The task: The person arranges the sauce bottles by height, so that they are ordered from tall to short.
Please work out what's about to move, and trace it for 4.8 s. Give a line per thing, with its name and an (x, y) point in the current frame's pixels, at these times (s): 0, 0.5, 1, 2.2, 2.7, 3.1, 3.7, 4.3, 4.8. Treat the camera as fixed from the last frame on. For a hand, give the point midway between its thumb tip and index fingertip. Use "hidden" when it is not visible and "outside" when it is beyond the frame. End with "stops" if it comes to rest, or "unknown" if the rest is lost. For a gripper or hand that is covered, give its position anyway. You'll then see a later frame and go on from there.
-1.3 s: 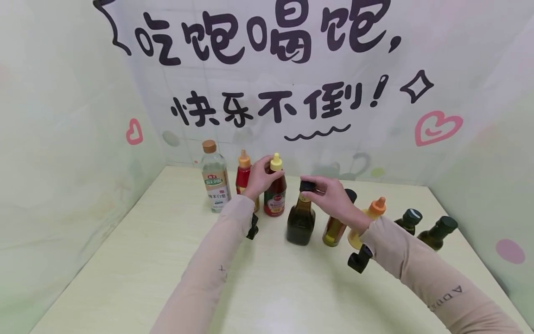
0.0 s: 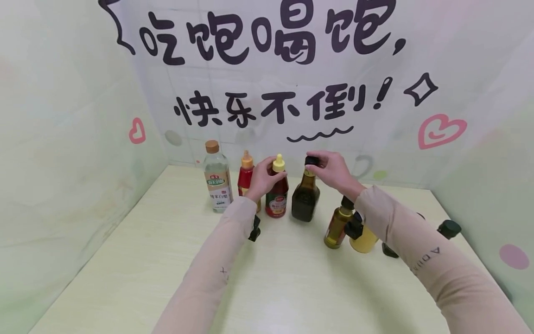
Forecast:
left hand: (283, 164) (283, 165) (284, 164) (283, 164) (280, 165) (279, 166) (288, 171) (325, 193) (347, 205)
right hand: (308, 160) (305, 162) (306, 163) (307, 165) (314, 162) (325, 160) (348, 167) (371, 181) (383, 194)

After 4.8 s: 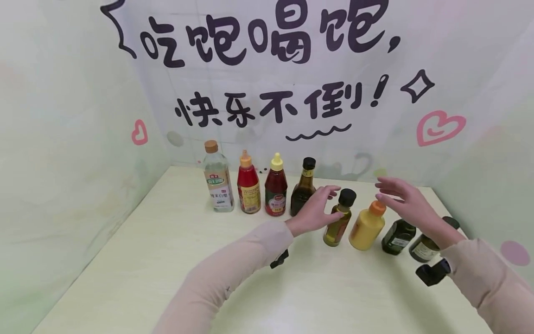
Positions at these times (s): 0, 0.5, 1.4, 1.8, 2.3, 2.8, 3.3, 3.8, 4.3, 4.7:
slim golden oil bottle with black cap: (338, 222) (341, 224) (343, 214) (344, 214) (340, 223) (336, 220) (331, 213) (327, 204) (330, 195) (329, 194)
yellow squeeze bottle with orange cap: (367, 226) (372, 230) (374, 213) (374, 213) (369, 227) (366, 235) (366, 235) (367, 224) (369, 213) (369, 212)
left hand: (345, 201) (350, 206) (359, 194) (358, 195) (356, 204) (354, 198) (348, 196) (343, 190) (343, 178) (343, 175)
right hand: (380, 189) (379, 207) (378, 199) (377, 200) (376, 210) (375, 215) (375, 215) unknown

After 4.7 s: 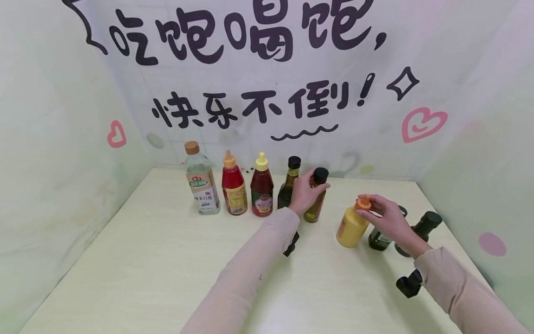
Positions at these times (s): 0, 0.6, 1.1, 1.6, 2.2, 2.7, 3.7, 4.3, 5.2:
yellow squeeze bottle with orange cap: (353, 224) (350, 232) (349, 232) (350, 229) (350, 222) (346, 214) (339, 209) stops
right hand: (360, 205) (360, 210) (360, 211) (360, 209) (361, 198) (355, 189) (346, 187) stops

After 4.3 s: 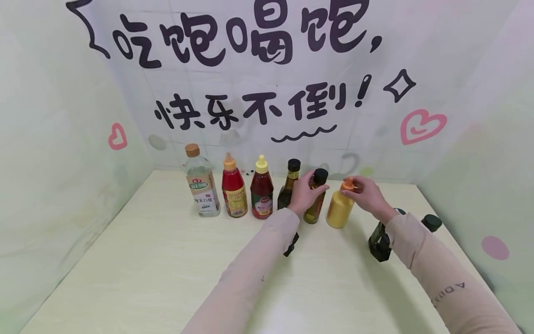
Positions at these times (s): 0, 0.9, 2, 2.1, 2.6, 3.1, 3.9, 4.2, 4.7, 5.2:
small square dark green bottle: (380, 237) (380, 237) (380, 237) (380, 237) (380, 237) (380, 237) (380, 237) (380, 237) (380, 237) (391, 233)
small round green bottle with pale label: (430, 225) (430, 225) (430, 225) (430, 225) (430, 225) (430, 225) (430, 225) (430, 225) (430, 225) (435, 241)
left hand: (327, 179) (326, 176) (341, 164) (343, 164) (363, 179) (382, 200) (399, 218) (400, 219) (405, 215) (408, 219)
right hand: (346, 187) (346, 186) (382, 176) (386, 176) (402, 180) (419, 189) (433, 213) (432, 216) stops

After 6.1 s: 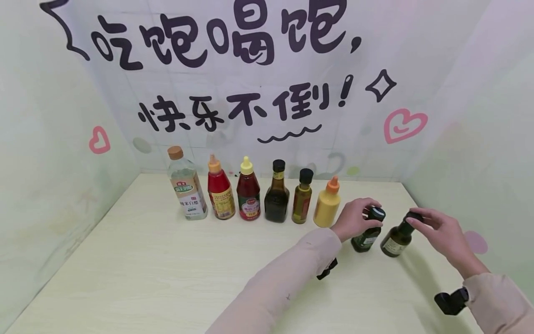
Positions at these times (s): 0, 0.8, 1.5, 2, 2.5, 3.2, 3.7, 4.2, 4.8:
small square dark green bottle: (368, 231) (362, 230) (353, 213) stops
left hand: (385, 216) (378, 216) (366, 200) (365, 197) (366, 196) stops

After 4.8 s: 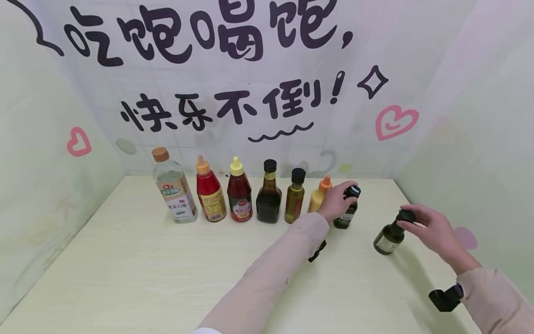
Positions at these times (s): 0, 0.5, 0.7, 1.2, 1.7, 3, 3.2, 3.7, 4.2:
small round green bottle with pale label: (390, 236) (390, 231) (390, 228) (389, 223) (385, 219) (372, 214) stops
left hand: (361, 192) (361, 191) (361, 191) (361, 191) (361, 190) (359, 190) (358, 190) (359, 190) (351, 198)
right hand: (404, 217) (403, 212) (403, 209) (402, 205) (398, 200) (382, 196) (382, 194) stops

